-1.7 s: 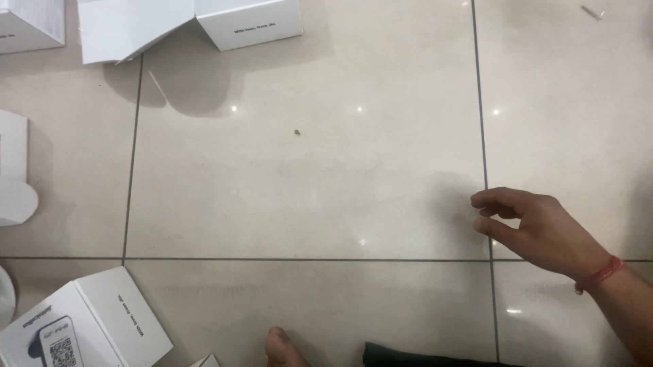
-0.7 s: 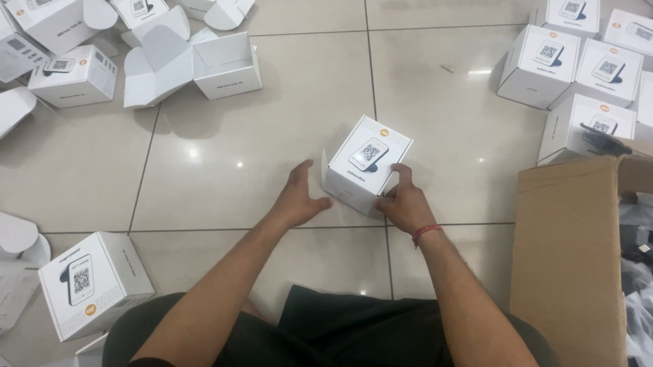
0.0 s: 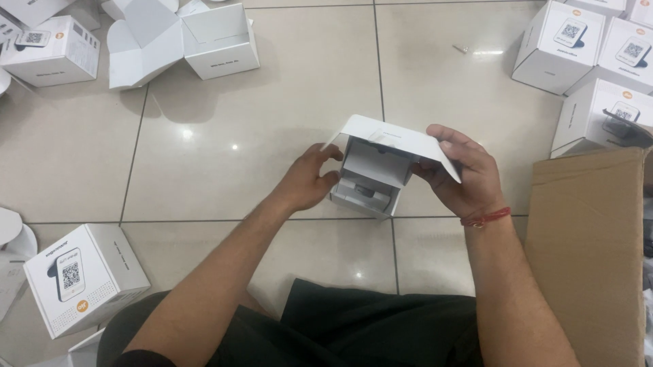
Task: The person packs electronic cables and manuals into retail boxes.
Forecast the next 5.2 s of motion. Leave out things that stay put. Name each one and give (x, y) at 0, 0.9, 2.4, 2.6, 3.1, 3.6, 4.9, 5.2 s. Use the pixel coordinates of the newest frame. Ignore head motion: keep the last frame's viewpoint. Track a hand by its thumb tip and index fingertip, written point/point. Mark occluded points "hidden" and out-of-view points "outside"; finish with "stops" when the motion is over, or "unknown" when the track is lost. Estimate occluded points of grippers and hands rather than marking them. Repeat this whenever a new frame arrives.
white retail box with hinged lid: (373, 171) (378, 165) (368, 179) (368, 178) (367, 179) (365, 179) (360, 175) (363, 174)
left hand: (336, 168)/(337, 156) (344, 194)/(345, 195) (329, 202)/(345, 157) (328, 200)/(342, 155) (336, 189)/(334, 153) (337, 177)/(334, 155) (333, 204)/(332, 146) (345, 198)/(332, 148)
right hand: (446, 145)/(430, 133) (501, 130)/(469, 91) (379, 201)/(393, 150) (379, 196)/(389, 154) (392, 200)/(389, 152) (394, 192)/(389, 153) (389, 175)/(394, 146) (395, 162)/(396, 144)

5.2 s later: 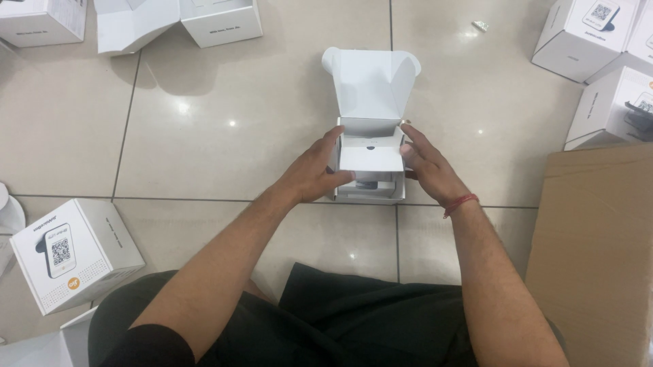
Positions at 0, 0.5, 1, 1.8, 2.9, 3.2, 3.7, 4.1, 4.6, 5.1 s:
left hand: (349, 180)/(337, 127) (349, 147)/(333, 127) (351, 157)/(330, 127) (327, 148)/(323, 114) outside outside (632, 145)/(636, 136) (626, 140)/(631, 133) (565, 131)/(567, 119) (519, 161)/(504, 139)
right hand: (403, 145)/(403, 126) (408, 148)/(404, 124) (405, 149)/(403, 126) (427, 143)/(422, 129) outside (614, 178)/(613, 172) (569, 190)/(589, 170) (578, 189)/(590, 177) outside outside

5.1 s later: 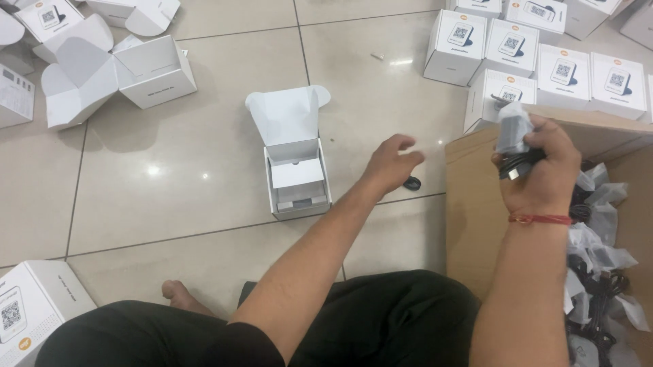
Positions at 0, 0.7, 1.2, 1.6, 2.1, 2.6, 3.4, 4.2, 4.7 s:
white retail box with hinged lid: (294, 170) (294, 170) (294, 170) (294, 170) (294, 170) (294, 170) (294, 170) (273, 147) (268, 144)
plastic-wrapped charger with black cable: (515, 143) (370, 172) (374, 163) (437, 126) (525, 155) (363, 130) (281, 160) (287, 169) (275, 168)
small coiled black cable: (411, 183) (390, 176) (392, 183) (450, 156) hidden hidden hidden hidden hidden
left hand: (420, 158)/(411, 143) (372, 159)/(371, 163) (384, 170)/(368, 158) (448, 144)/(428, 122) (530, 167)/(516, 146) (364, 132)/(365, 120) (272, 167)/(272, 148) (265, 167)/(261, 148) (255, 154)/(253, 146)
right hand: (536, 134)/(529, 117) (400, 164)/(399, 155) (391, 174)/(393, 171) (453, 143)/(448, 141) (556, 157)/(552, 157) (375, 121)/(378, 112) (294, 159)/(294, 146) (297, 177)/(294, 163) (292, 172)/(280, 158)

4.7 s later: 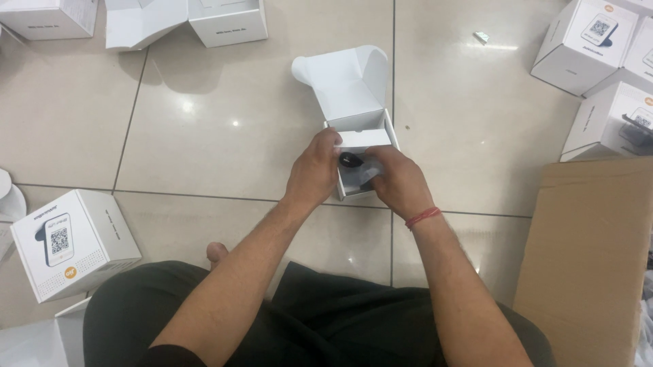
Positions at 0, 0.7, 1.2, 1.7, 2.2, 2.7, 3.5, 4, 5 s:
white retail box with hinged lid: (361, 145) (365, 148) (368, 151) (368, 152) (373, 153) (374, 153) (373, 163) (375, 166) (378, 166)
plastic-wrapped charger with black cable: (358, 170) (356, 169) (356, 170) (355, 171) (358, 174) (357, 171) (362, 187) stops
left hand: (336, 148)/(335, 139) (334, 172)/(343, 137) (333, 176)/(348, 142) (335, 179)/(349, 145) (335, 179)/(352, 149) (337, 177)/(348, 141) (335, 192)/(349, 138) (337, 190)/(347, 131) (342, 182)/(344, 136)
right hand: (377, 177)/(366, 159) (368, 174)/(370, 175) (363, 187)/(364, 186) (351, 189)/(358, 182) (356, 193)/(356, 182) (370, 184)/(375, 184) (381, 178)/(389, 147) (378, 199)/(393, 156) (398, 184)/(394, 178)

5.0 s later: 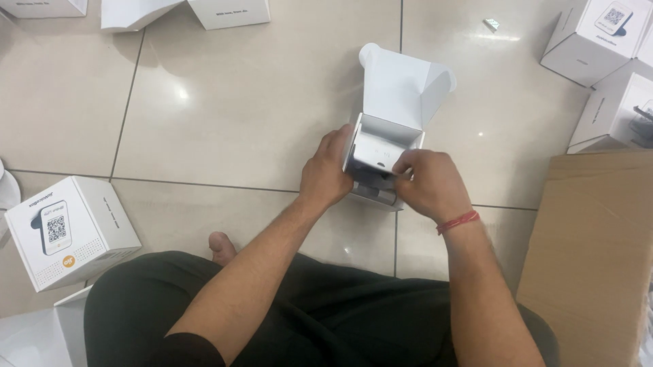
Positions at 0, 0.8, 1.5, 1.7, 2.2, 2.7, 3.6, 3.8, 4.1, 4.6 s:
left hand: (345, 171)/(348, 124) (354, 179)/(359, 133) (356, 184)/(352, 129) (357, 162)/(346, 124) (354, 174)/(344, 121) (344, 182)/(346, 154) (347, 166)/(352, 131) (347, 173)/(339, 116) (348, 177)/(338, 123) (360, 198)/(349, 118)
right hand: (403, 173)/(400, 167) (388, 189)/(394, 154) (396, 167)/(405, 150) (386, 198)/(396, 144) (384, 184)/(395, 153) (382, 186)/(388, 170) (372, 190)/(377, 168) (366, 196)/(379, 176) (381, 190)/(377, 153) (379, 202)/(401, 125)

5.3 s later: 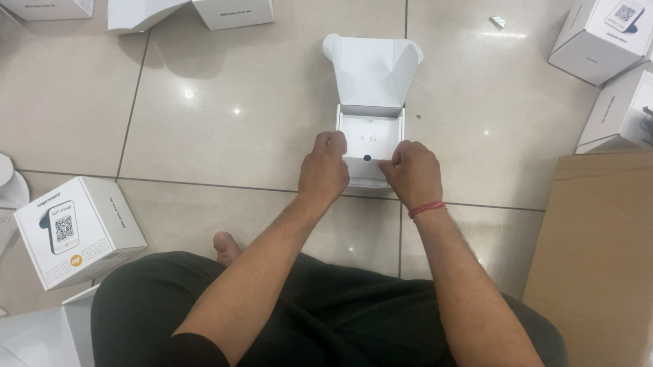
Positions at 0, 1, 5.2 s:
white retail box with hinged lid: (369, 143) (368, 142) (381, 123)
left hand: (337, 161)/(338, 142) (342, 176)/(342, 162) (411, 176)/(414, 163)
right hand: (379, 162)/(400, 163) (381, 174)/(383, 160) outside

